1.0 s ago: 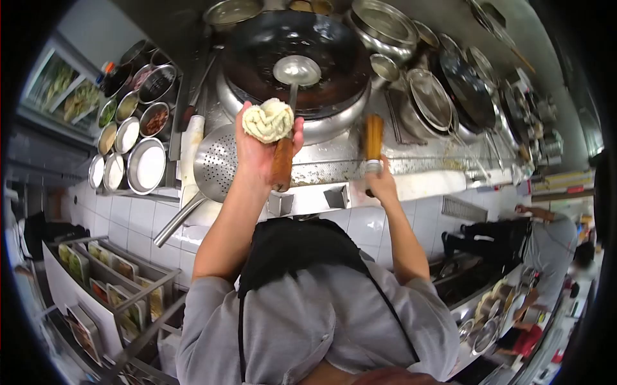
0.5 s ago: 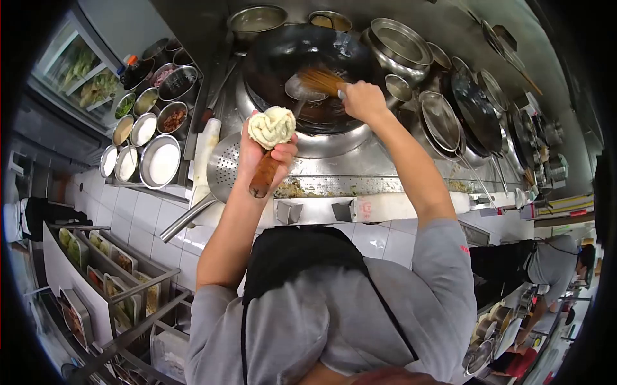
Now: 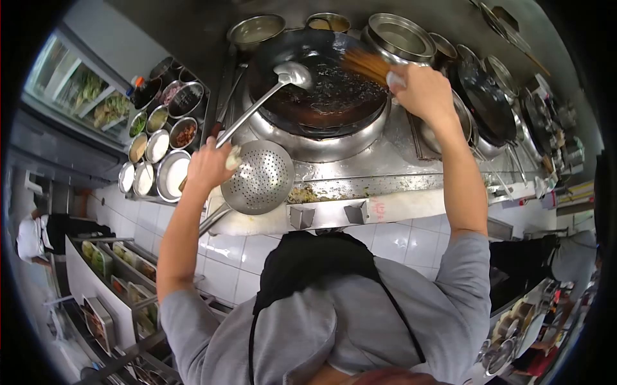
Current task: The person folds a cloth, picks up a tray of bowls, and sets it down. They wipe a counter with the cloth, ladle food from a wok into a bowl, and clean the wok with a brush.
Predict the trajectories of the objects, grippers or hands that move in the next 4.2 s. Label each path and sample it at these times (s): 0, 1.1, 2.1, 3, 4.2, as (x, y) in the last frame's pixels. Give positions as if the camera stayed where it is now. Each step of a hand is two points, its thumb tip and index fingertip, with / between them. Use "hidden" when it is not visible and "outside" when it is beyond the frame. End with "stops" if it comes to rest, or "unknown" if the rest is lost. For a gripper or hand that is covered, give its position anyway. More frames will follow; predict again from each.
cream folded cloth: (232, 159) (239, 168) (372, 215) (343, 188) (343, 151)
bamboo wok brush: (374, 69) (350, 89) (415, 201) (348, 98) (336, 108)
steel ladle with wooden handle: (253, 111) (240, 101) (379, 174) (405, 178) (405, 178)
left hand: (238, 166)/(230, 150) (246, 174)/(235, 162) (381, 224)/(373, 202) (355, 192)/(353, 181) (342, 159)/(337, 141)
right hand: (395, 85)/(398, 72) (373, 104)/(375, 94) (424, 227)/(408, 222) (375, 124)/(375, 102) (361, 117)/(361, 111)

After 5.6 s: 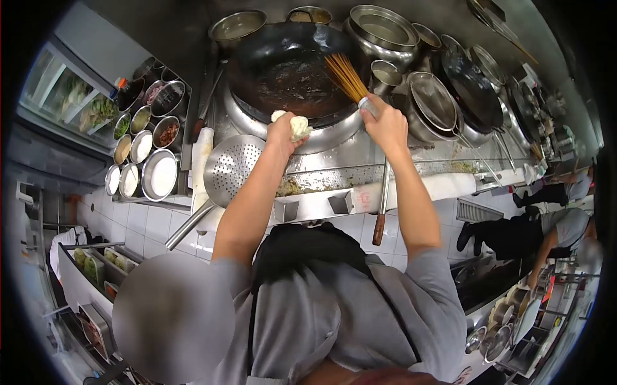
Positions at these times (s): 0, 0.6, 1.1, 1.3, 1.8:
cream folded cloth: (294, 124) (258, 123) (265, 101) (269, 123) (245, 154)
bamboo wok brush: (352, 85) (362, 122) (306, 98) (311, 103) (311, 122)
large black wok: (298, 73) (300, 74) (316, 53) (316, 60) (300, 73)
left hand: (293, 114)/(296, 114) (265, 108)/(264, 112) (276, 96)/(269, 91) (282, 123)/(271, 110) (252, 148)/(246, 139)
right hand: (367, 111)/(372, 97) (367, 162)/(376, 140) (306, 147)/(319, 115) (313, 158)/(326, 122) (330, 178)/(342, 141)

